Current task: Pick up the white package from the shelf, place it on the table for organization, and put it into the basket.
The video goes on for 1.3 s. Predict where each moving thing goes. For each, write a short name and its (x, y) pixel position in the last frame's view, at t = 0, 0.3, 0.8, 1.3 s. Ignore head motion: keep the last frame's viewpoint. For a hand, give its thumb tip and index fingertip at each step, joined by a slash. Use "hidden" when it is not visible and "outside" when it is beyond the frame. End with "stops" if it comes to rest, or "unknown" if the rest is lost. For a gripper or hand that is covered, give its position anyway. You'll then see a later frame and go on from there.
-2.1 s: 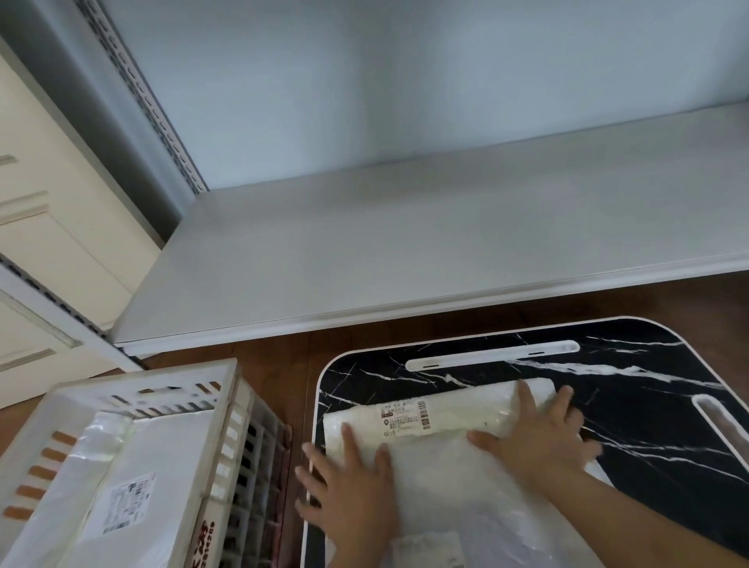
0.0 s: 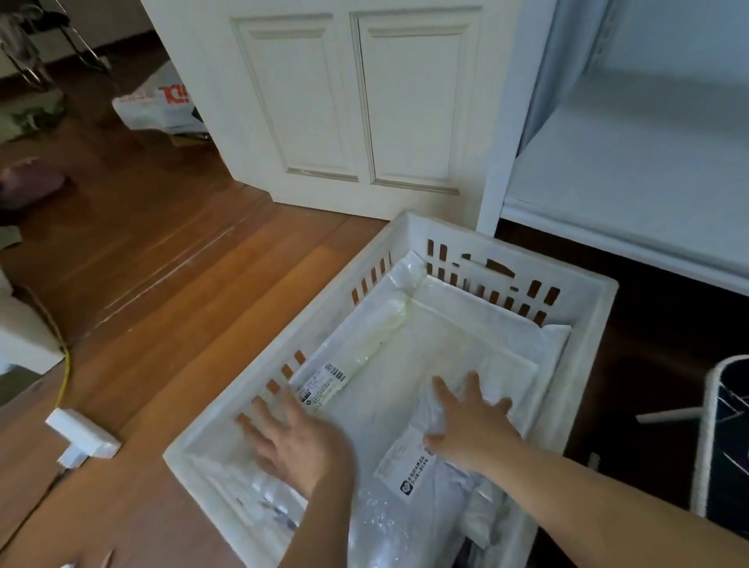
left hand: (305, 425)/(277, 385) (414, 408)/(394, 370) (404, 430)/(377, 395) (467, 432)/(440, 385)
right hand: (424, 430)/(436, 371) (408, 464)/(407, 398) (428, 495)/(407, 431) (466, 452)/(472, 411)

